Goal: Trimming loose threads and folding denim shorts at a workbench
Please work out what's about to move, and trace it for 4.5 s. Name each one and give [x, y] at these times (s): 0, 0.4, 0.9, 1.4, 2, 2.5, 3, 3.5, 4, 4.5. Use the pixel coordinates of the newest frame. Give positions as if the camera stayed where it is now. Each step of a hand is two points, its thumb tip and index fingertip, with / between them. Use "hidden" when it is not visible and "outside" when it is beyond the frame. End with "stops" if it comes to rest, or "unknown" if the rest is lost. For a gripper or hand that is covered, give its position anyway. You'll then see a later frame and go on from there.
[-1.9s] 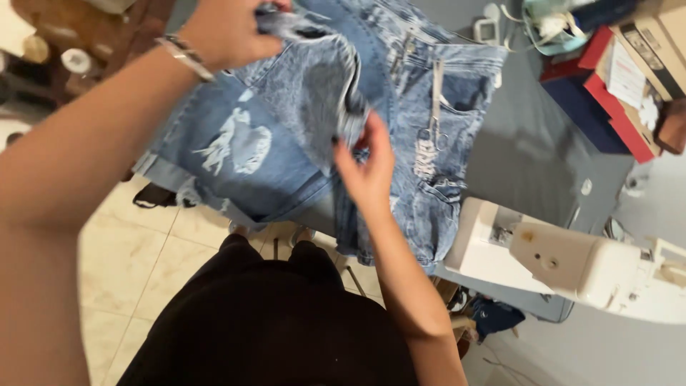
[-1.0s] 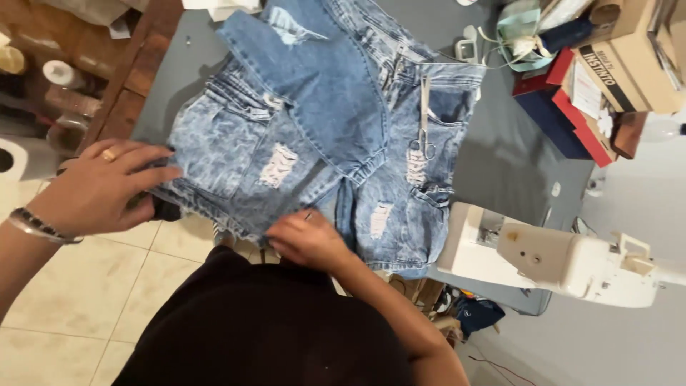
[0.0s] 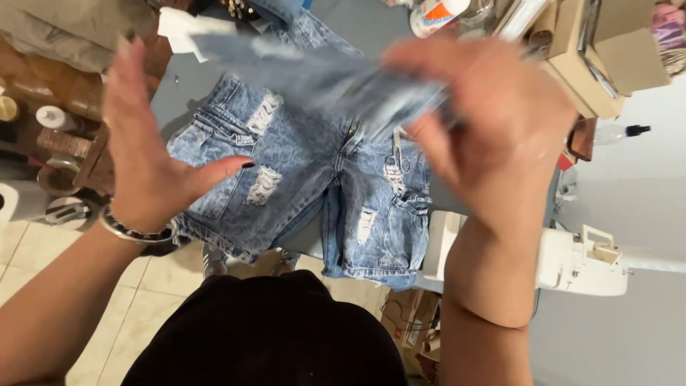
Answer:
acid-wash ripped denim cargo shorts: [316, 161] [316, 161] [316, 161] [316, 161] [334, 173] [340, 190] stops
medium-blue ripped denim shorts: [331, 220] [331, 220] [331, 220] [331, 220] [331, 220] [312, 231] [342, 294] [345, 301] [342, 296] [335, 279]
cut-off blue denim leg piece: [332, 80] [358, 214] [254, 59] hidden hidden hidden hidden hidden hidden hidden
left hand: [243, 162]/[116, 71] [247, 305]/[243, 294] [228, 76]/[232, 73] [342, 120]/[347, 122] [361, 271]/[362, 268] [316, 292]/[308, 275] [339, 326]/[335, 305] [345, 325]/[345, 316] [347, 321]/[339, 319] [336, 304]/[340, 294]
right hand: [409, 103]/[393, 55] [457, 106]/[393, 88] [376, 246]/[363, 236] [404, 294]/[406, 288] [429, 278]/[422, 265] [394, 295]/[397, 292] [401, 321]/[410, 298] [412, 315]/[413, 310] [382, 317]/[381, 307] [385, 301]/[385, 293]

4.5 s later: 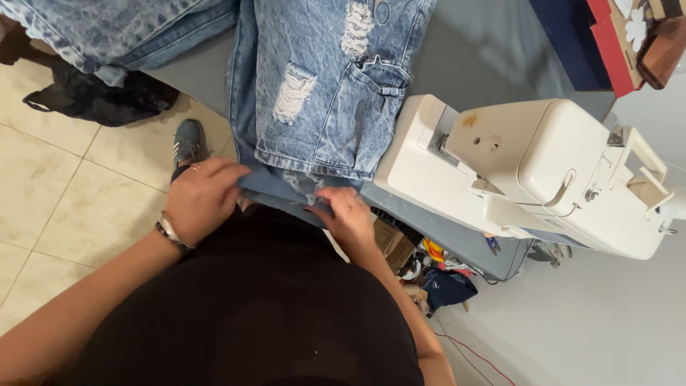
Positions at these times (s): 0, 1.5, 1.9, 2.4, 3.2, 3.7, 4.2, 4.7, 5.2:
acid-wash ripped denim cargo shorts: [284, 43] [284, 43] [289, 29] stops
medium-blue ripped denim shorts: [249, 155] [254, 144] [249, 73] [298, 182] [295, 184] [297, 183] stops
left hand: [240, 185]/[246, 171] [259, 171]/[246, 163] [277, 145]/[280, 135] [273, 174]/[267, 166] [246, 167]/[238, 164] [247, 174]/[249, 164] [260, 172]/[253, 152] [261, 151]/[272, 138] [258, 177]/[247, 154]
right hand: [319, 205]/[318, 194] [349, 200]/[355, 199] [343, 201]/[332, 191] [348, 199]/[348, 197] [357, 199]/[368, 194] [357, 205]/[365, 193] [351, 204]/[363, 189] [356, 188]/[366, 168] [332, 212]/[352, 194]

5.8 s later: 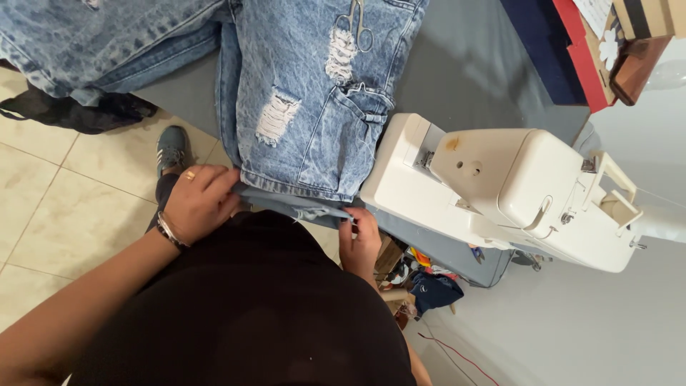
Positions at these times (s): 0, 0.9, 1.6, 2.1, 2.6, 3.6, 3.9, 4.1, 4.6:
acid-wash ripped denim cargo shorts: [268, 48] [263, 23] [260, 18] [259, 17] [259, 22] [261, 35] [248, 0] [256, 6] [262, 23]
medium-blue ripped denim shorts: [284, 203] [274, 190] [272, 163] [224, 58] [222, 58] [222, 72] [219, 71] [224, 71] [217, 57]
left hand: [241, 187]/[242, 172] [243, 134]/[251, 139] [237, 120]/[223, 133] [239, 173]/[235, 156] [258, 162]/[247, 159] [236, 177]/[243, 169] [241, 168]/[246, 170] [237, 179]/[236, 172] [259, 164]/[261, 160]
right hand: [348, 218]/[347, 210] [352, 193]/[343, 182] [348, 172]/[340, 163] [326, 199]/[340, 184] [335, 188]/[341, 183] [343, 201]/[343, 192] [349, 196]/[348, 194] [348, 200]/[348, 192] [326, 189]/[327, 171]

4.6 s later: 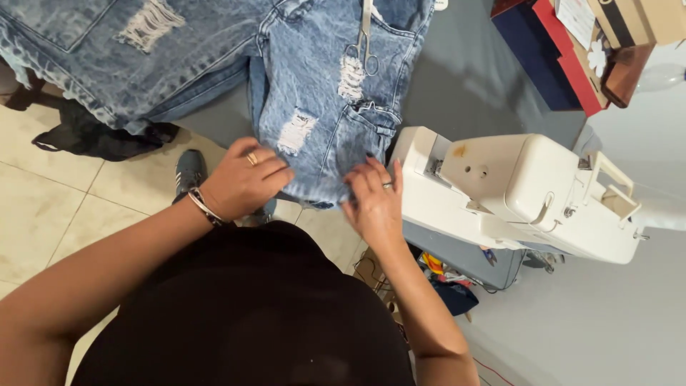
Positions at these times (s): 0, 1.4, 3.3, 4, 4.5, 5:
acid-wash ripped denim cargo shorts: [287, 54] [284, 35] hidden [316, 37] stops
medium-blue ripped denim shorts: [255, 86] [257, 100] [257, 75] [278, 92] stops
left hand: [291, 175]/[293, 172] [263, 189]/[264, 180] unknown
right hand: [349, 196]/[349, 179] [286, 189]/[284, 169] [326, 191]/[321, 179] [346, 213]/[345, 211] [347, 206]/[350, 204] [348, 211]/[349, 203]

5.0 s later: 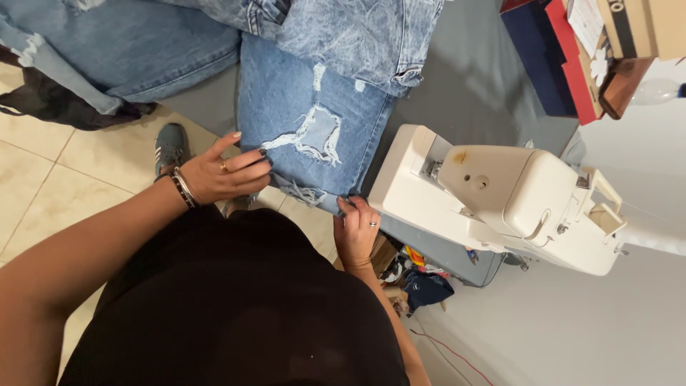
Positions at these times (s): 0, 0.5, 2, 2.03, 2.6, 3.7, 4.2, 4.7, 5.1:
medium-blue ripped denim shorts: [273, 80] [272, 81] [264, 64] [264, 64] [263, 62] [265, 62] [269, 66] [270, 74] [269, 76]
left hand: [261, 177]/[267, 177] [253, 179]/[254, 175] [283, 143]/[276, 127] [281, 143]/[276, 128] [276, 113]/[275, 115] [256, 116]/[251, 101] [250, 135]/[255, 113] [235, 197]/[247, 184] [238, 176]/[229, 157]
right hand: [338, 206]/[340, 199] [354, 212]/[348, 200] [322, 149]/[328, 138] [322, 149]/[328, 139] [329, 138]/[333, 134] [343, 143]/[342, 124] [357, 153]/[361, 143] [347, 210]/[342, 198] [358, 219]/[353, 217]

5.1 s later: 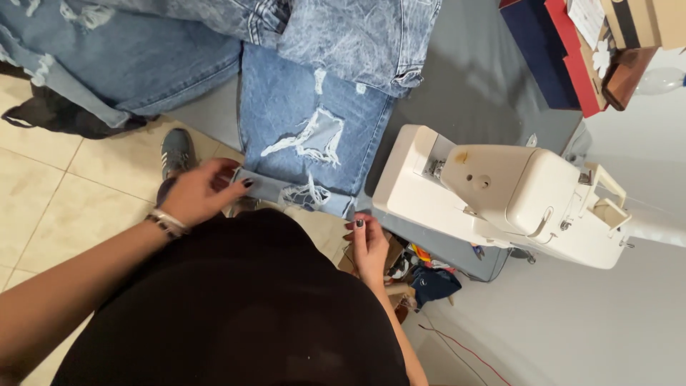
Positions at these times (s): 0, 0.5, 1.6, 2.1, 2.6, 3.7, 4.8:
medium-blue ripped denim shorts: [270, 86] [269, 83] [254, 78] [265, 84] [271, 85] stops
left hand: [244, 185]/[234, 166] [261, 171]/[244, 174] [117, 111]/[101, 98] [223, 182]/[225, 173] [282, 207]/[296, 183] [247, 184]/[230, 156] [265, 203]/[264, 197]
right hand: [362, 221]/[358, 219] [349, 211]/[347, 216] [292, 198]/[298, 202] [348, 212]/[349, 206] [319, 209]/[326, 188] [324, 192]/[330, 188] [344, 215]/[346, 213]

